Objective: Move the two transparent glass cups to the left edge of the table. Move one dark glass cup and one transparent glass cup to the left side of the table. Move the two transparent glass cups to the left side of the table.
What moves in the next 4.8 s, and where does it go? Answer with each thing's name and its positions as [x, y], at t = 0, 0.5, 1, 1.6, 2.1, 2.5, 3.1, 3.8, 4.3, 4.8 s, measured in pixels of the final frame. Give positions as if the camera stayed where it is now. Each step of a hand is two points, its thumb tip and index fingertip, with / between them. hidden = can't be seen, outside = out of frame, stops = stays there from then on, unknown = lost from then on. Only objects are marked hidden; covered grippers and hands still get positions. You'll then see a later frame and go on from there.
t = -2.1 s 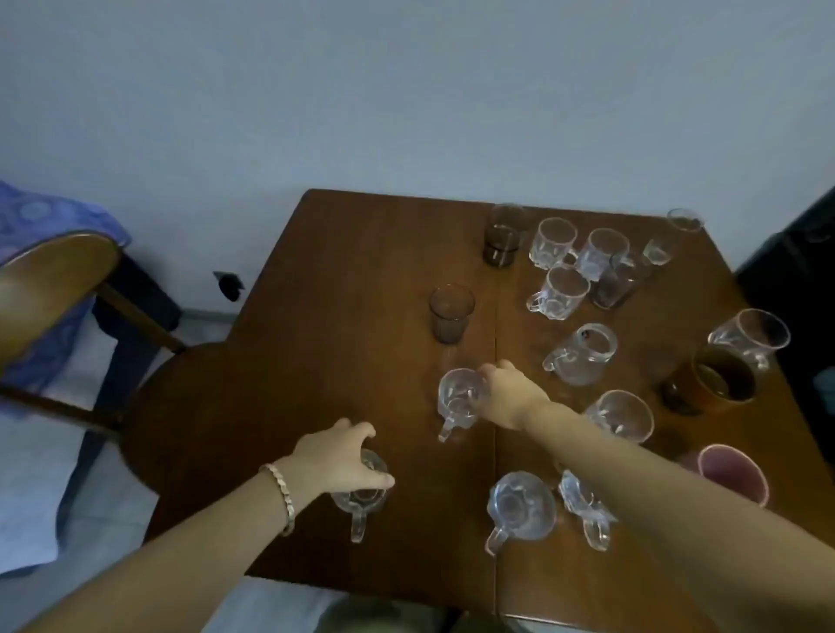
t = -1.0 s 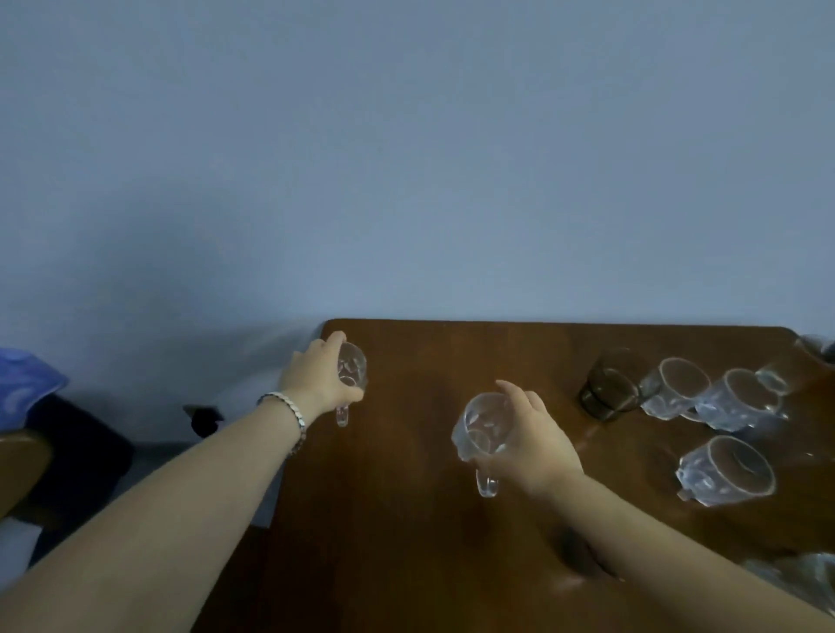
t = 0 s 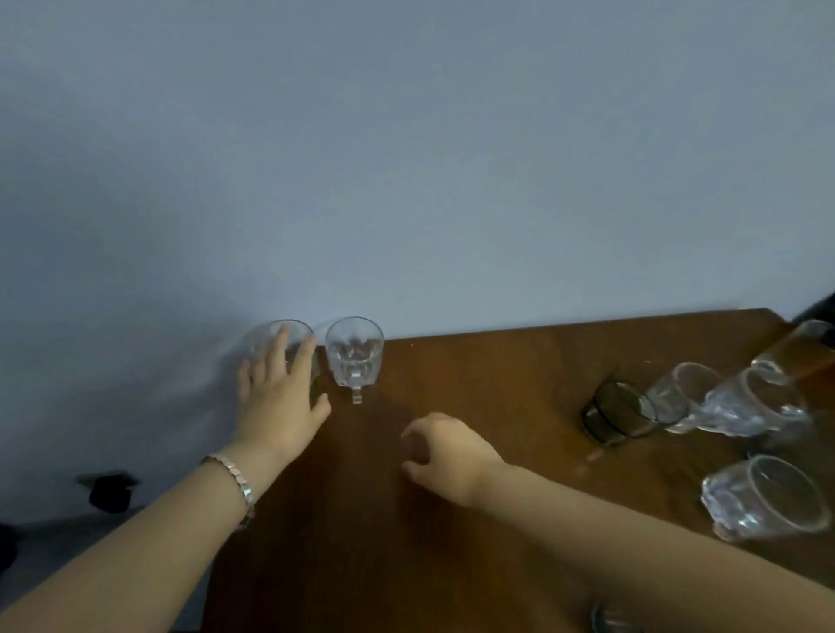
dark ribbed glass tumbler: [613, 620] [613, 620] [651, 620] [445, 352] [419, 330] stops
clear glass mug: [762, 500] [758, 498] [732, 512] [577, 402] [474, 330] [480, 336] stops
wide smoky glass tumbler: [624, 407] [624, 407] [624, 407] [624, 407] [624, 407] [624, 407] [607, 413] [413, 591] [275, 508] [289, 432]
clear glass mug: [684, 397] [684, 397] [684, 397] [684, 397] [684, 397] [684, 397] [680, 394] [649, 511] [494, 557] [368, 448]
left hand: [328, 390]/[311, 333] [570, 566]/[560, 545] outside/[663, 543] [485, 374]/[441, 324] [438, 342]/[409, 297] [561, 379]/[536, 329] [675, 449]/[609, 373] outside/[400, 549] [307, 588]/[230, 472] [292, 478]/[253, 390]
right hand: [403, 460]/[400, 426] [785, 525]/[798, 464] [762, 552]/[759, 477] [585, 430]/[579, 348] [473, 347]/[489, 299] [622, 389]/[596, 369] [745, 419]/[719, 351] [692, 566]/[660, 457] outside/[496, 492] [339, 476]/[379, 398]

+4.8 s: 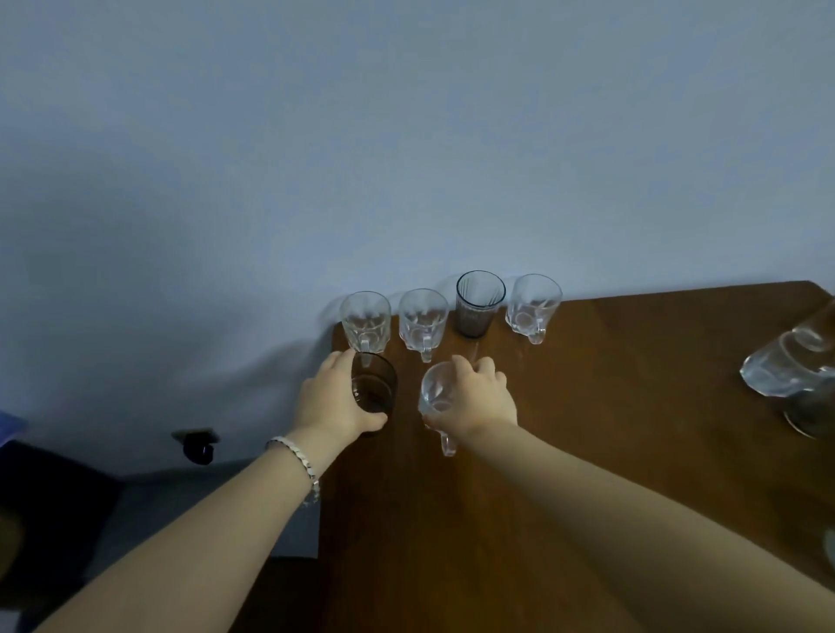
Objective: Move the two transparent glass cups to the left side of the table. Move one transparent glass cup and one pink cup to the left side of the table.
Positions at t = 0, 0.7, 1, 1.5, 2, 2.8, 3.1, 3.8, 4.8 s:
wide smoky glass tumbler: [372, 384] [356, 395] stops
clear glass mug: [441, 397] [426, 388] stops
clear glass mug: outside outside outside outside outside [555, 488] [512, 392] [493, 370] [488, 377]
glass jar mug with handle: outside outside outside outside outside [782, 540] [654, 470] [554, 366] [558, 367]
left hand: [388, 413]/[350, 345] [480, 466]/[462, 415] [733, 601]/[708, 575] outside outside [623, 546]/[551, 442] [539, 431]/[507, 351] [514, 390]/[498, 327] outside
right hand: [425, 413]/[452, 353] [622, 575]/[629, 556] outside outside outside outside/[792, 497] [691, 488]/[658, 418] [577, 381]/[559, 315] outside

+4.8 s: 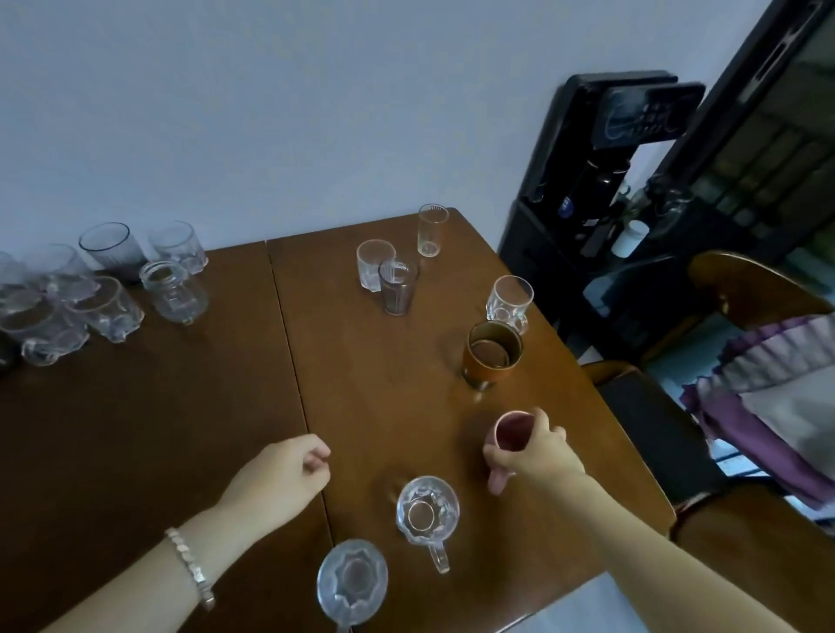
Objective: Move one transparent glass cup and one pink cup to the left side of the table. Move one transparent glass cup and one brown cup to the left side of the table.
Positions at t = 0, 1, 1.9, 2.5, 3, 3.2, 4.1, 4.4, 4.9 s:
clear glass mug: [428, 512] [293, 445] outside outside outside stops
pink ceramic mug: [513, 441] [428, 426] [30, 418] [22, 383] [16, 390] stops
clear glass mug: [352, 582] [352, 582] [352, 582] [352, 582] [352, 582] [352, 582] [363, 571] [316, 552] [96, 365]
brown cup with orange band: [491, 354] [491, 354] [491, 354] [491, 354] [491, 354] [491, 354] [456, 426] [401, 430] [236, 387]
left hand: [327, 459]/[333, 446] [324, 469]/[273, 416] outside outside [118, 408]/[133, 382] [240, 408]/[250, 392] [398, 593]/[363, 517] [340, 572]/[310, 517] [121, 374]/[82, 337]
right hand: [483, 453]/[536, 405] [411, 468]/[429, 371] outside/[42, 368] outside/[55, 351] [247, 451]/[272, 430] [382, 402]/[396, 380] [441, 467]/[454, 377] [384, 478]/[397, 379] [189, 423]/[241, 336]

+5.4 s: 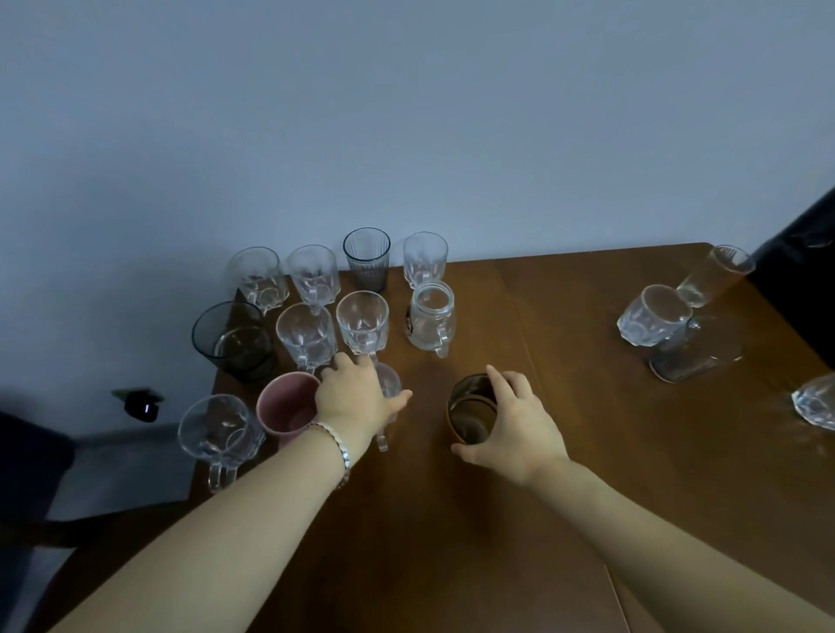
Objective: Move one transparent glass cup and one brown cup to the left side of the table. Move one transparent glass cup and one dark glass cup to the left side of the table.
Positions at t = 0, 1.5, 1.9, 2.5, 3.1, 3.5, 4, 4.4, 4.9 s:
brown cup with orange band: [474, 410] [448, 381] stops
clear glass mug: [654, 316] [654, 316] [654, 316] [687, 377] outside outside [224, 559] [203, 556] [182, 567]
dark ribbed glass tumbler: [693, 350] [688, 341] [775, 347] [790, 401] [670, 557] outside [381, 607] [279, 531] [283, 544]
left hand: [411, 387]/[357, 357] [698, 397]/[678, 390] [704, 339]/[661, 286] [721, 403]/[683, 354] outside/[488, 611] outside/[237, 617] [243, 592]/[210, 505] [224, 587]/[188, 505] [301, 569]/[295, 504]
right hand: [449, 445]/[486, 357] [696, 359]/[706, 310] [786, 363]/[781, 306] [803, 419]/[790, 352] [682, 619]/[657, 488] outside/[504, 552] outside/[381, 531] [246, 592]/[287, 476] outside/[470, 591]

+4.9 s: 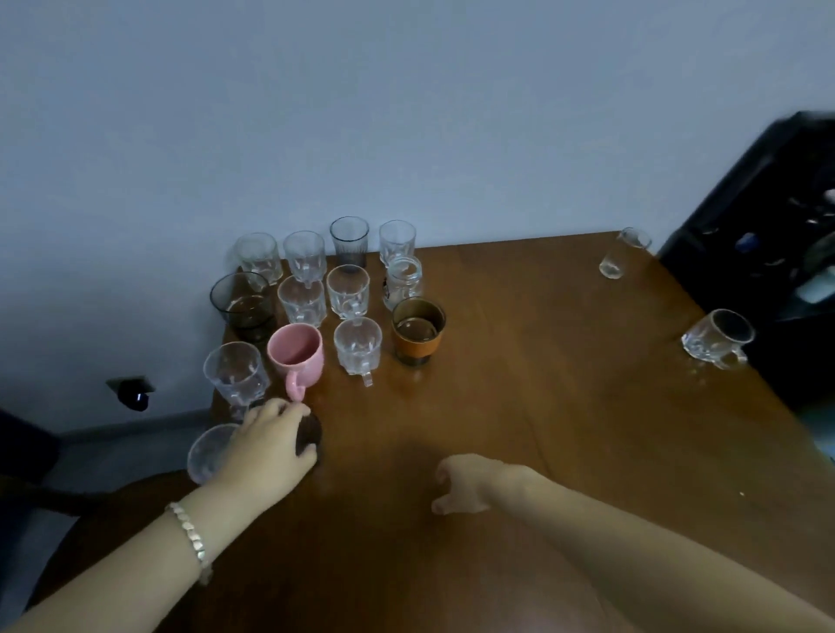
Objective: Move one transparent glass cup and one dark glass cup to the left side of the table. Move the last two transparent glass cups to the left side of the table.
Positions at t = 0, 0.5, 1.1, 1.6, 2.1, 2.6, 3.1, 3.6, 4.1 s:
slim clear glass: [624, 253] [624, 253] [624, 253] [624, 253] [626, 257] [619, 332] [459, 448] [364, 409] [374, 406]
clear glass mug: [718, 337] [718, 337] [693, 337] [714, 320] [703, 303] [692, 320] [559, 413] [488, 438] [428, 398]
left hand: [317, 438]/[308, 401] [604, 396]/[592, 392] [690, 367]/[676, 368] [677, 295]/[645, 272] [647, 255]/[625, 234] [645, 338]/[621, 306] [486, 455]/[459, 405] [373, 423]/[362, 370] [377, 424]/[370, 371]
right hand: [431, 501]/[440, 471] [722, 441]/[715, 424] [722, 346]/[732, 297] [749, 317]/[740, 281] [728, 297]/[728, 262] [732, 325]/[719, 272] [590, 439]/[567, 368] [485, 464]/[485, 393] [424, 416]/[427, 358]

